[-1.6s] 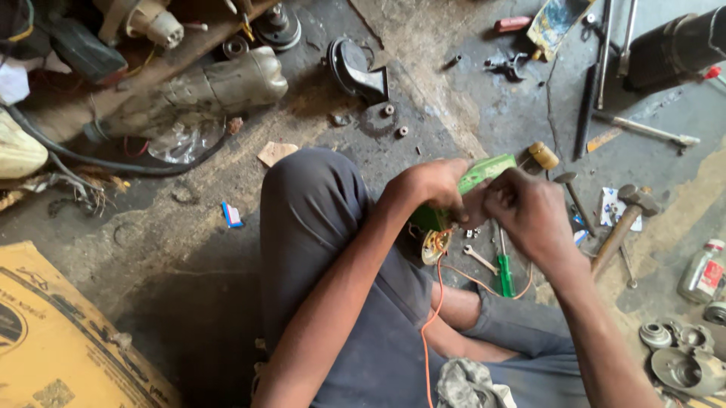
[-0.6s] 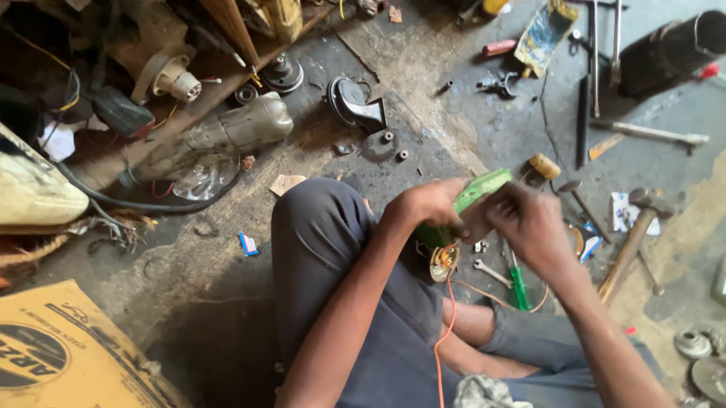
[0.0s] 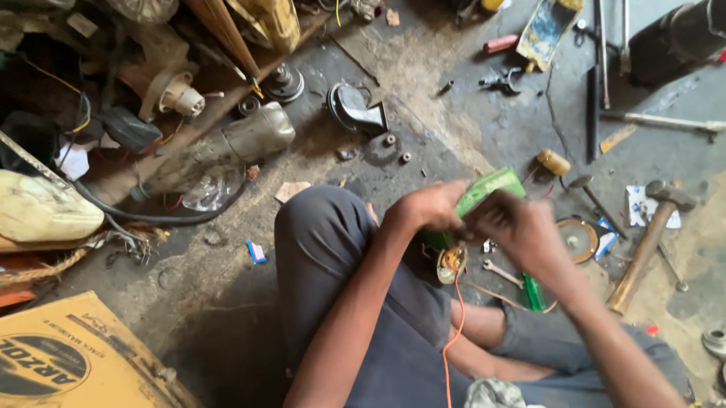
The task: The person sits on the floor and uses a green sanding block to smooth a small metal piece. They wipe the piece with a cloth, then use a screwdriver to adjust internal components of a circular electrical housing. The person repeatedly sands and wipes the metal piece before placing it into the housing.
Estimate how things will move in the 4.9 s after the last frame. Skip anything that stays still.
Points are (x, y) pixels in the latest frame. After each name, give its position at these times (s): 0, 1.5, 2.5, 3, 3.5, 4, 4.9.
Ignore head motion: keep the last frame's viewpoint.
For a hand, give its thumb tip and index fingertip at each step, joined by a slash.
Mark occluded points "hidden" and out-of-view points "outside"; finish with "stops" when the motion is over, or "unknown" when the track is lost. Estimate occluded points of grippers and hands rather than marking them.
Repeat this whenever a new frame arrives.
left hand: (472, 241)/(484, 199) (470, 242)/(490, 192) (461, 240)/(483, 189) (459, 241)/(478, 192) (471, 238)/(487, 187) (465, 241)/(474, 184) (471, 242)/(478, 197)
right hand: (484, 213)/(486, 208) (474, 220)/(478, 216) (620, 358)/(601, 340) (618, 354)/(604, 333) (492, 232)/(493, 216) (521, 252)/(523, 239) (486, 238)/(494, 233)

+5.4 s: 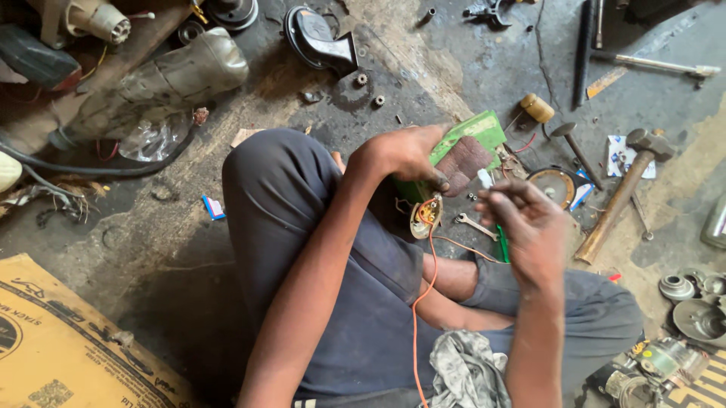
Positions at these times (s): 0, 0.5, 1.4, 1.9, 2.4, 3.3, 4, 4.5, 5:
silver metal contact strip: (485, 180) (472, 165) (490, 165) (466, 178) (483, 169) (468, 186) (467, 194) (468, 219) (468, 219)
left hand: (444, 192)/(460, 146) (444, 192)/(453, 147) (452, 192)/(476, 139) (444, 200)/(483, 154) (438, 197)/(483, 149) (445, 200)/(488, 147) (443, 198)/(486, 151) (323, 157)/(292, 105) (328, 232)/(265, 133)
right hand: (494, 200)/(495, 189) (475, 184)/(466, 194) (488, 182)/(478, 191) (468, 192)/(462, 203) (478, 188)/(480, 203) (473, 196)/(469, 195) (479, 204)/(477, 209) (507, 229)/(509, 217) (572, 327)/(618, 324)

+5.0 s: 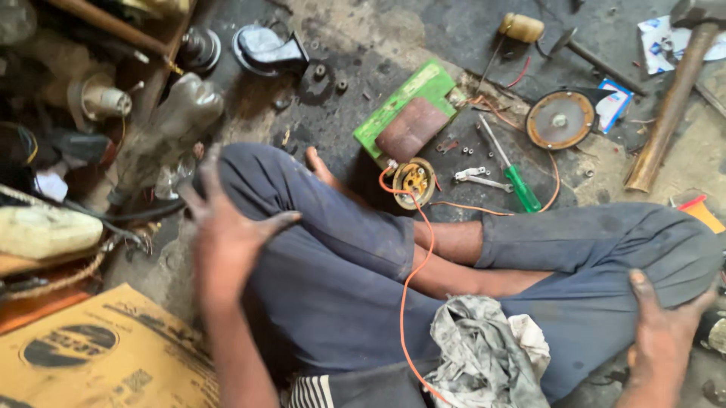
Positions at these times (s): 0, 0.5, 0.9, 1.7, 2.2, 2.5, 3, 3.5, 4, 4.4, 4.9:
grey-white cloth rag: (485, 351) (485, 351) (485, 351) (561, 373) (497, 346) (537, 279) (535, 386) (538, 397) (508, 392) (496, 369) (496, 369)
left hand: (298, 220)/(212, 148) (252, 212)/(229, 201) (386, 230)/(394, 240) (562, 372)/(577, 327) (528, 350)/(529, 295) (569, 330)/(573, 263) outside/(539, 336) (510, 393)/(511, 380) (509, 359)/(505, 309) (401, 192)/(388, 191) (400, 182)/(392, 184)
right hand: (632, 270)/(711, 256) (671, 315)/(676, 326) (627, 307)/(609, 271) outside (558, 369)/(558, 278) (544, 311)/(522, 284) (550, 405)/(551, 378) (575, 379)/(590, 372) (474, 180)/(466, 153) (464, 184)/(448, 171) (458, 167)/(453, 161)

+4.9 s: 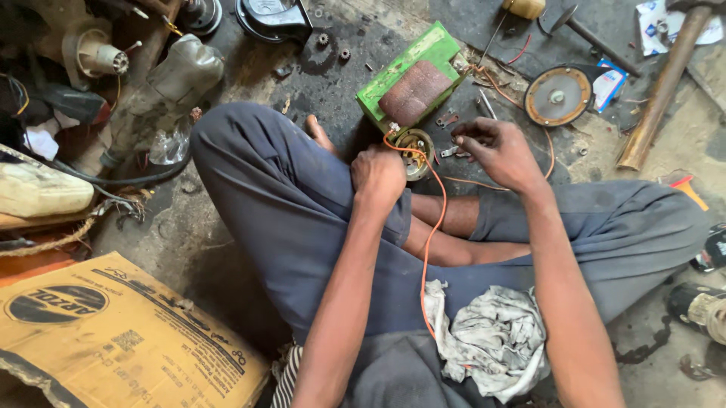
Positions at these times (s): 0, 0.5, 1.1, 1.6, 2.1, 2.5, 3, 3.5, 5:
brown sandpaper piece: (415, 93) (415, 93) (415, 93) (415, 93) (415, 93) (415, 93) (468, 111) (415, 78) (442, 78)
round metal horn housing: (413, 154) (399, 164) (466, 143) (474, 163) (479, 162) (479, 175) (497, 226) (488, 231) (479, 229)
left hand: (400, 157)/(391, 159) (389, 169)/(377, 159) (446, 111)/(462, 125) (468, 134)/(481, 144) (467, 125)/(478, 161) (481, 140)/(491, 166) (488, 240)/(505, 213) (489, 216)/(500, 215) (488, 208)/(496, 208)
right hand: (458, 140)/(454, 134) (476, 129)/(475, 127) (493, 127)/(485, 120) (495, 139)/(496, 128) (474, 155)/(478, 142) (505, 128)/(505, 116) (509, 116)/(512, 107) (464, 118)/(465, 93) (464, 102)/(479, 83)

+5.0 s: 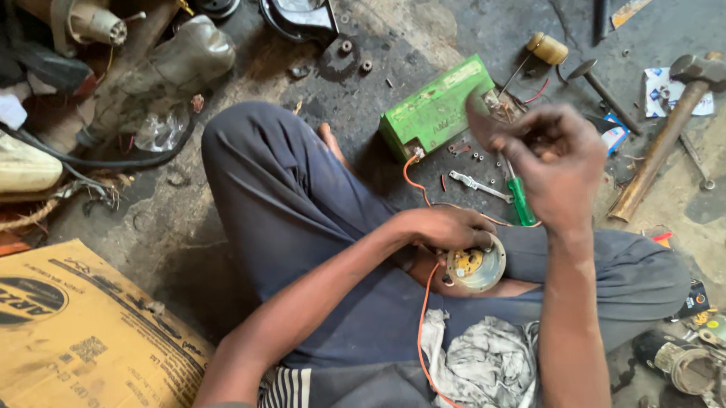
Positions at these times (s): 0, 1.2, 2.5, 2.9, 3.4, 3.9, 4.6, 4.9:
brown sandpaper piece: (483, 120) (456, 112) stops
round metal horn housing: (475, 262) (485, 213) (468, 225) (464, 223) (463, 218) (464, 216) (463, 213) (464, 233)
left hand: (489, 244)/(493, 243) (482, 192)/(485, 195) (467, 209)/(476, 211) (463, 203)/(472, 211) (454, 188)/(470, 197) (456, 185)/(473, 198) (456, 184)/(470, 191) (469, 212)/(475, 219)
right hand: (490, 142)/(509, 126) (514, 211)/(505, 200) (472, 162)/(476, 145) (479, 166)/(482, 152) (493, 176)/(488, 165) (508, 179)/(505, 167) (483, 198)/(479, 187) (522, 177)/(518, 167)

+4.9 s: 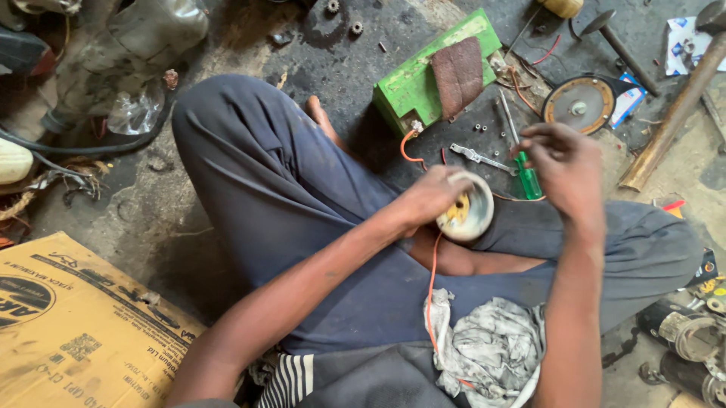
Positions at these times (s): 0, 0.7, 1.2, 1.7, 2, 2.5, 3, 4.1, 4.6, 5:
round metal horn housing: (465, 207) (467, 232) (466, 225) (464, 190) (464, 191) (465, 189) (467, 188) (472, 188) (455, 189) (430, 166)
small dark metal contact piece: hidden hidden hidden (494, 160) (468, 181) (460, 180) (467, 167) (469, 171) (450, 172) (421, 152)
left hand: (471, 186)/(477, 193) (487, 218)/(486, 224) (482, 205)/(486, 213) (456, 156)/(468, 166) (456, 157)/(467, 168) (458, 160)/(468, 170) (457, 166)/(473, 162) (465, 191)/(482, 167) (448, 185)/(464, 168) (426, 163)/(438, 163)
right hand: (528, 146)/(523, 135) (469, 128)/(471, 107) (472, 134)/(468, 116) (509, 156)/(507, 147) (483, 176)/(476, 170) (469, 178)/(467, 170) (481, 173)/(480, 163) (508, 158)/(502, 151) (547, 137)/(541, 134) (487, 155)/(490, 145)

